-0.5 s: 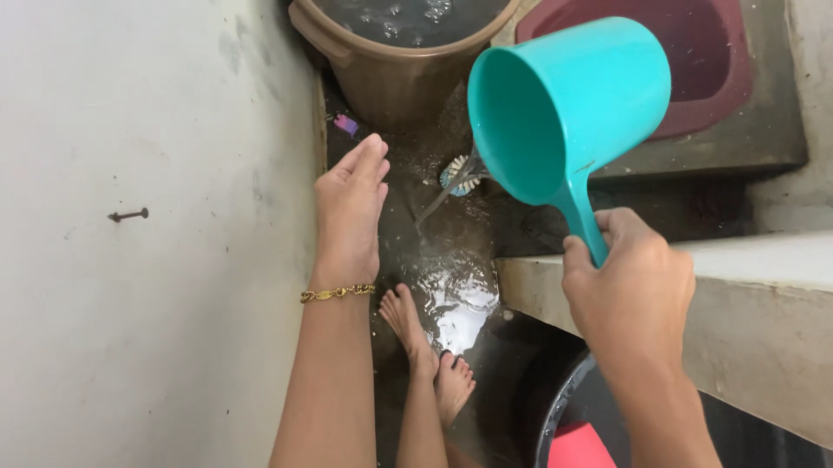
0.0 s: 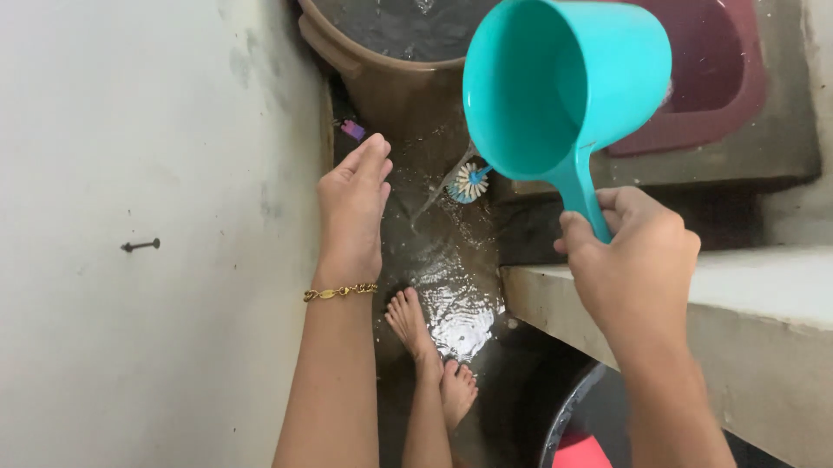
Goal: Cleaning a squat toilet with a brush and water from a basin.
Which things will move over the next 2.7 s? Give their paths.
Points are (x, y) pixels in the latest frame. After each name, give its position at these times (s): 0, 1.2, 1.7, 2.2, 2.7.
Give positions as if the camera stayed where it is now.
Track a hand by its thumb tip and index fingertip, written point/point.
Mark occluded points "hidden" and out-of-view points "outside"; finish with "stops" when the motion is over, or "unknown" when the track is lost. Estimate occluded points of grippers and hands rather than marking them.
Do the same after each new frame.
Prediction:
teal plastic water dipper: (566, 88) outside (450, 10) outside outside
left hand: (380, 144)/(381, 139) (378, 5)/(385, 21) (387, 9)/(395, 26) (394, 9)/(396, 32) outside
right hand: (570, 215)/(583, 205) (471, 80)/(470, 79) (462, 93)/(475, 80) (477, 74)/(477, 93) (573, 89)/(548, 114)

